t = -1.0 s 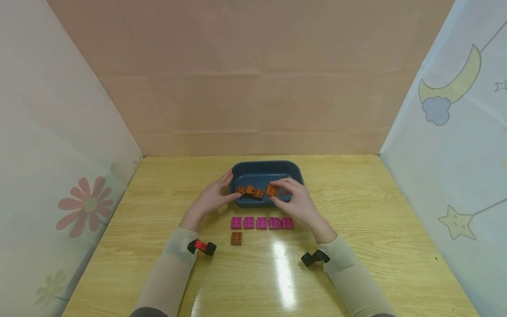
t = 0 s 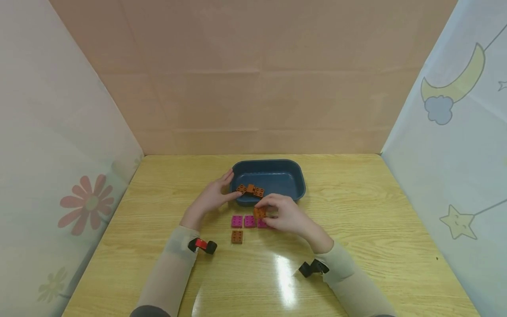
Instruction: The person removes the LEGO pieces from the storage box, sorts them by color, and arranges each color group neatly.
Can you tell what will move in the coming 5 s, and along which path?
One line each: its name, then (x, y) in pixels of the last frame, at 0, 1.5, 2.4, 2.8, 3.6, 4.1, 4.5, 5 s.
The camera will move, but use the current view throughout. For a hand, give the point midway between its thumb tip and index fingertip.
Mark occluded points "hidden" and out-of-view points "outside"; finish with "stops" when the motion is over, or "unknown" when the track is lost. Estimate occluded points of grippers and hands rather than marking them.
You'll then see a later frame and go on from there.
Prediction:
orange square LEGO brick: (259, 214) (252, 234) (250, 237) stops
right hand: (262, 217) (255, 240) (253, 243) (253, 243) (252, 241) (258, 227) (268, 197) (263, 186)

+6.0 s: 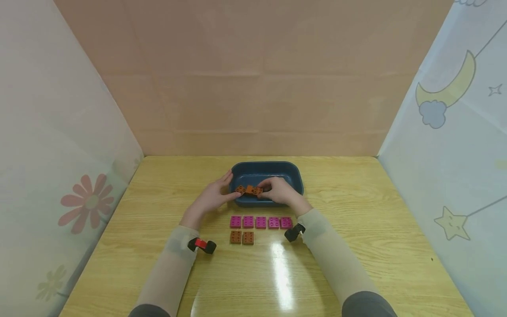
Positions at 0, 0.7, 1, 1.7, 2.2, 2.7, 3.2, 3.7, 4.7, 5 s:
orange square LEGO brick: (257, 191) (259, 187) (258, 185) (260, 191) (264, 208) (264, 223) (264, 231) (263, 236) stops
right hand: (260, 193) (261, 189) (260, 187) (264, 193) (267, 212) (269, 226) (268, 234) (267, 240) stops

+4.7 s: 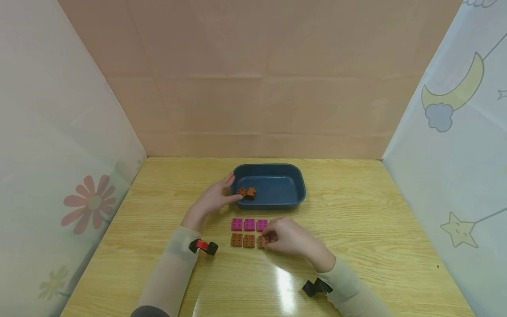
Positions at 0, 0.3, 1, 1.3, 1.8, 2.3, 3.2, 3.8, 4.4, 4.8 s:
right hand: (267, 246) (267, 245) (270, 238) (269, 228) (265, 187) (257, 194) (255, 194) (257, 193) (256, 192) (256, 186)

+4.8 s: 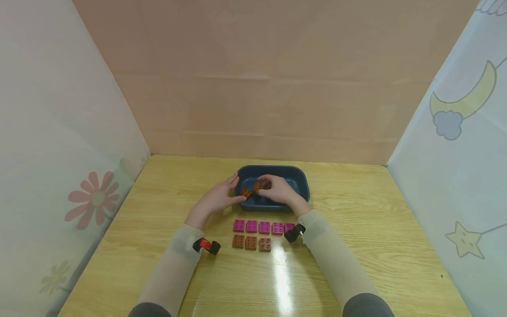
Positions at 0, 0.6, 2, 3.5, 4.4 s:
orange square LEGO brick: (257, 187) (261, 183) (267, 193) (273, 207) (280, 229)
right hand: (260, 188) (264, 185) (269, 196) (275, 209) (284, 234)

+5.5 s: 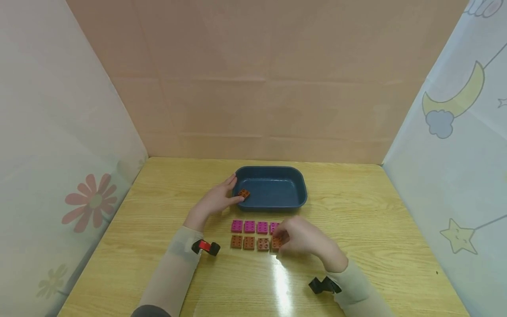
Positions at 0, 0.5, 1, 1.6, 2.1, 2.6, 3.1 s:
right hand: (281, 249) (281, 251) (280, 250) (282, 248) (280, 244) (273, 226) (260, 192)

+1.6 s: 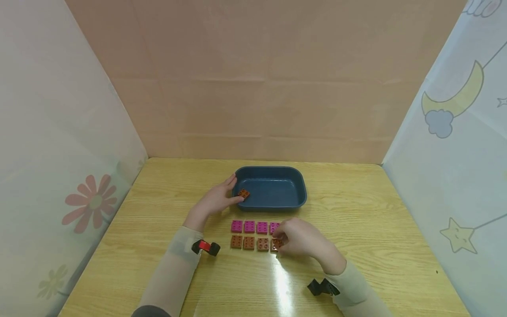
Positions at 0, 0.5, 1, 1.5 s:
right hand: (282, 248) (280, 244) (273, 226) (260, 193)

